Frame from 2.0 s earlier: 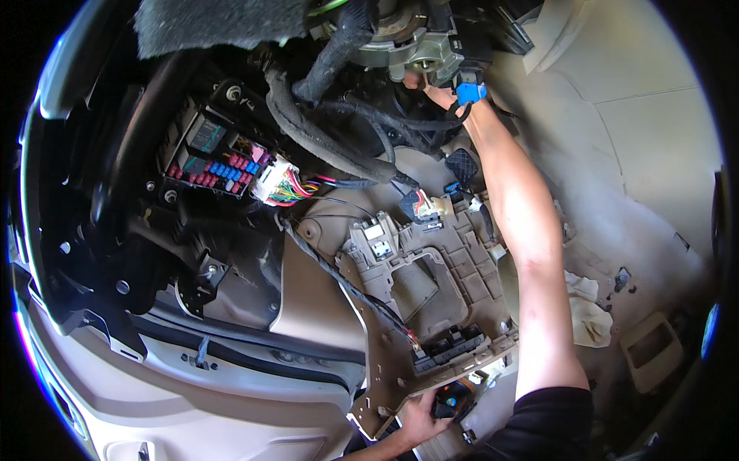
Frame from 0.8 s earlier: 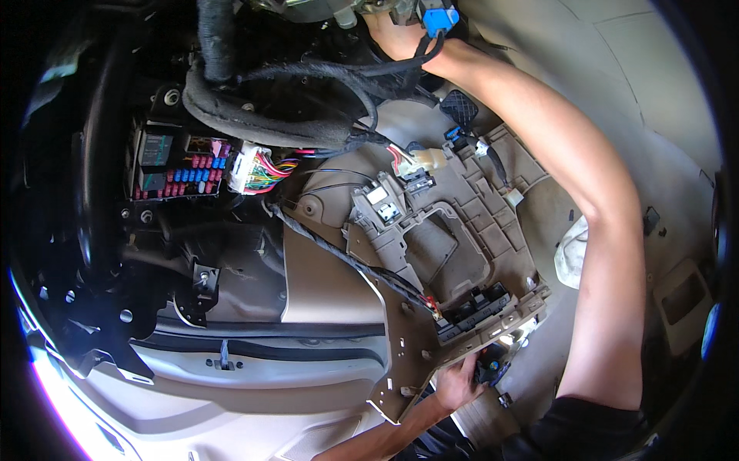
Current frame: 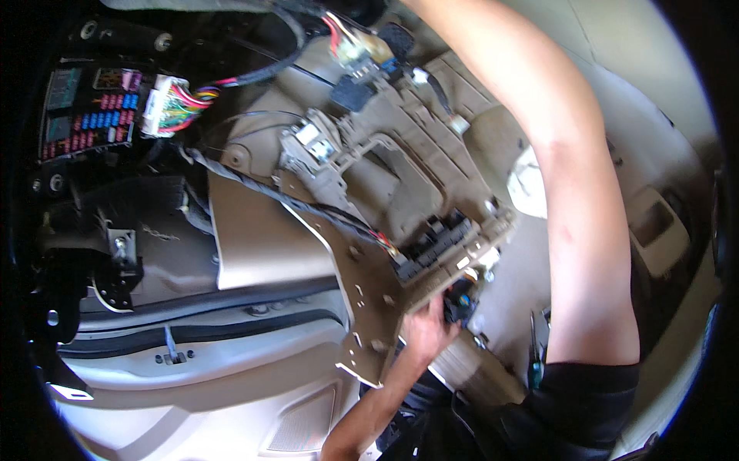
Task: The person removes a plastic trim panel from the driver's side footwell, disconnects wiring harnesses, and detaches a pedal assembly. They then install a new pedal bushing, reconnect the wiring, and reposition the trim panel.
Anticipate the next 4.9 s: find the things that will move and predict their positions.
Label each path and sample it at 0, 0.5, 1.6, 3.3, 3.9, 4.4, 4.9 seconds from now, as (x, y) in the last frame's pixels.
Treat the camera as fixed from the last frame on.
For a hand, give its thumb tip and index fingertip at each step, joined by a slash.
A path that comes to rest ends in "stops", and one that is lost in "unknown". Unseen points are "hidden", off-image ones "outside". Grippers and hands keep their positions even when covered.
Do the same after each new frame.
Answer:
black headlamp with orange rim: (462, 300) (447, 288) (419, 457) (412, 382) (417, 383) (410, 407) (400, 437)
ratchet wrench with dark handle: hidden hidden outside hidden hidden (530, 370) (597, 224)
left hand: (456, 321)/(442, 282) (456, 291)/(442, 273) (408, 438)/(426, 439) (409, 365)/(407, 363) (412, 367)/(410, 366) (409, 368)/(405, 365) (390, 415)/(396, 415)
right hand: outside outside/(475, 9) outside/(448, 460) unknown

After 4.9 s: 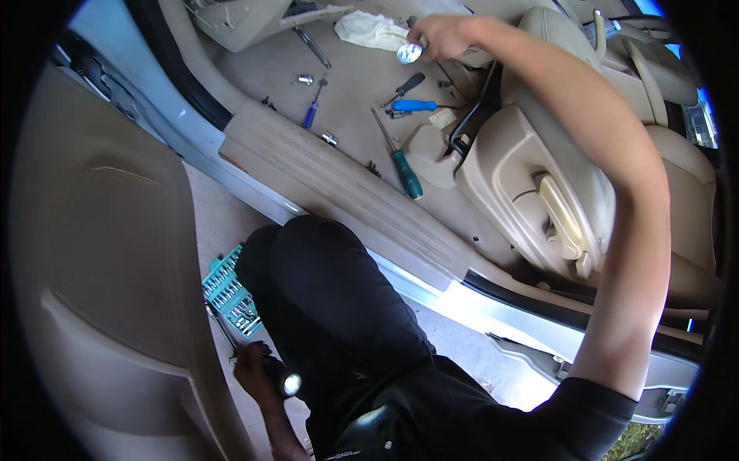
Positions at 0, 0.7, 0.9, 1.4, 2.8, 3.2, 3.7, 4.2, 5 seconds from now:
black headlamp with orange rim: (283, 378) (303, 271) (303, 184) (321, 113) (346, 108) stops
ratchet wrench with dark handle: (415, 50) (380, 81) hidden hidden (397, 71) (397, 71) (397, 71) (397, 71) hidden
black-handled socket driver: (404, 88) (404, 88) (353, 62) (361, 29) (404, 78) (404, 78) (404, 78) (404, 78) hidden
small chrome socket: hidden (289, 210) (293, 129) (308, 77) (379, 53) (379, 53) (379, 53) hidden hidden
white rag: (372, 31) (372, 31) (372, 31) (372, 31) (391, 42) (389, 36) (347, 37) stops
left hand: (254, 345)/(261, 346) (272, 204)/(290, 201) (276, 121)/(294, 128) (292, 58)/(304, 76) (361, 50)/(368, 35) (367, 49)/(365, 38) (358, 75)/(361, 76) (341, 38)/(365, 33) (270, 117)/(274, 117)
right hand: (425, 60)/(422, 50) (407, 87)/(402, 84) (378, 62)/(377, 61) (372, 29)/(388, 40) (399, 32)/(394, 25) (394, 32)/(393, 33) (388, 29)/(385, 28) (365, 22)/(367, 22) outside

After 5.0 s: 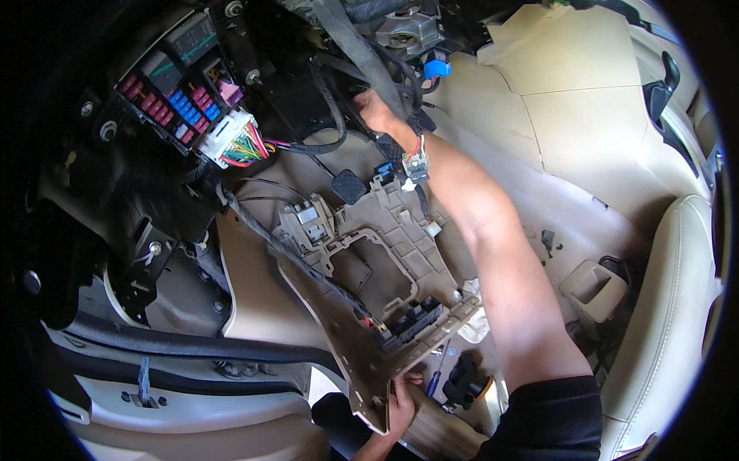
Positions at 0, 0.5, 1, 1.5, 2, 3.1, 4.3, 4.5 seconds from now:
left hand: (401, 373)/(406, 368) (398, 384)/(401, 378) (386, 387)/(387, 380) (384, 390)/(382, 382) (383, 390)/(382, 381) (386, 387)/(383, 377) (400, 378)/(387, 370) (383, 382)/(379, 370)
right hand: (351, 109)/(353, 106) (355, 115)/(352, 109) (354, 123)/(345, 119) (347, 126)/(343, 123) (347, 124)/(341, 117) (350, 124)/(339, 112) (414, 399)/(418, 391) (402, 402)/(407, 396)

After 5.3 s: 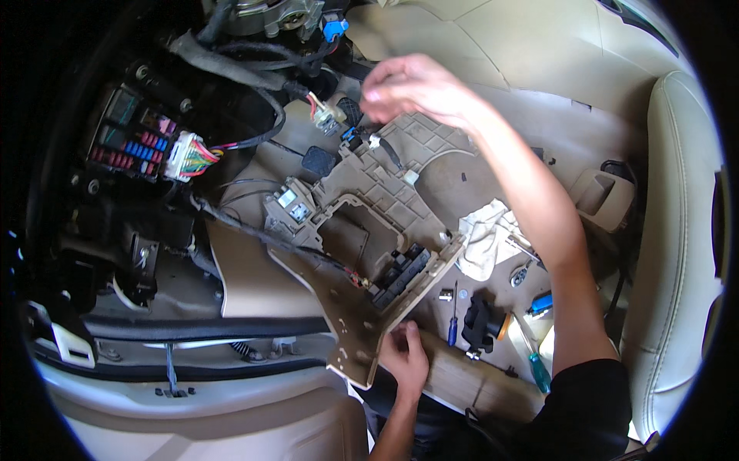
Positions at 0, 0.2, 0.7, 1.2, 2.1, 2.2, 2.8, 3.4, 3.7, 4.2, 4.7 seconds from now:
left hand: (411, 324)/(409, 326) (411, 331)/(409, 336) (420, 338)/(407, 327) (418, 348)/(402, 339) (422, 361)/(403, 353) (423, 361)/(403, 354) (421, 358)/(409, 353) (419, 358)/(402, 352) (419, 362)/(405, 355) (418, 349)/(401, 341) (408, 343)/(394, 333)
right hand: (375, 104)/(370, 102) (332, 64)/(332, 62) (313, 67)/(309, 67) (315, 66)/(311, 67) (314, 67)/(310, 67) (314, 66)/(310, 65) (319, 70)/(315, 70) (316, 72)/(314, 72) (317, 73)/(315, 74) (315, 73)/(313, 73) (314, 78)/(310, 78)

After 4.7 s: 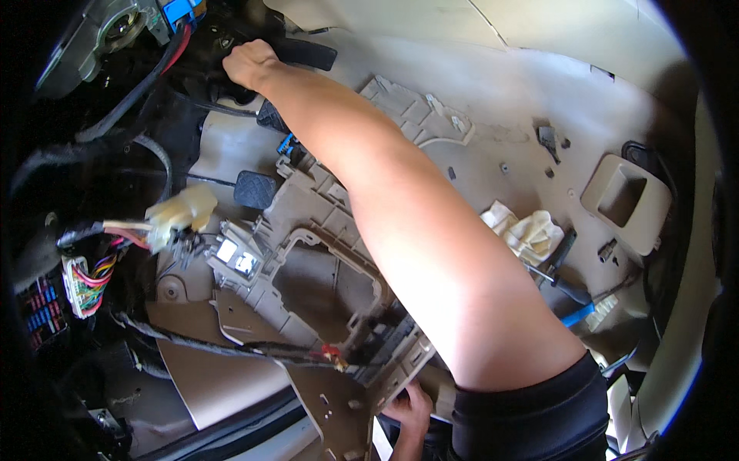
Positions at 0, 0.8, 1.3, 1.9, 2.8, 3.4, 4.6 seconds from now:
left hand: (406, 373)/(389, 363) (405, 355)/(404, 357) (407, 359)/(409, 362) (412, 355)/(408, 349) (416, 362)/(409, 356) (419, 366)/(419, 359) (410, 368)/(407, 364)
right hand: (242, 69)/(240, 70) (499, 162)/(504, 145) (523, 153)/(520, 147) (296, 48)/(296, 48) (265, 86)/(269, 90) (266, 88)/(269, 90) (267, 95)/(272, 92)

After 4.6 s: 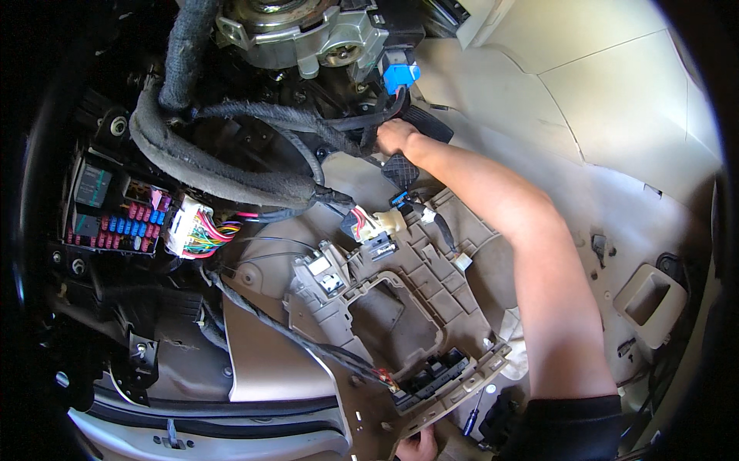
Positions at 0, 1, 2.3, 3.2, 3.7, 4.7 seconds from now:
black-handled socket driver: (580, 362) (580, 362) (580, 362) (580, 362) (592, 343) hidden
small chrome socket: (554, 344) (554, 344) (554, 344) (554, 344) (550, 324) hidden
left hand: (425, 421)/(423, 417) (432, 423)/(431, 418) (426, 419)/(422, 413) (432, 402)/(428, 406) (440, 406)/(434, 408) (435, 411)/(435, 412)
right hand: (379, 146)/(382, 144) (383, 151)/(385, 145) (397, 144)/(390, 139) (545, 231)/(553, 218) (578, 348)/(595, 330) (407, 122)/(397, 116)

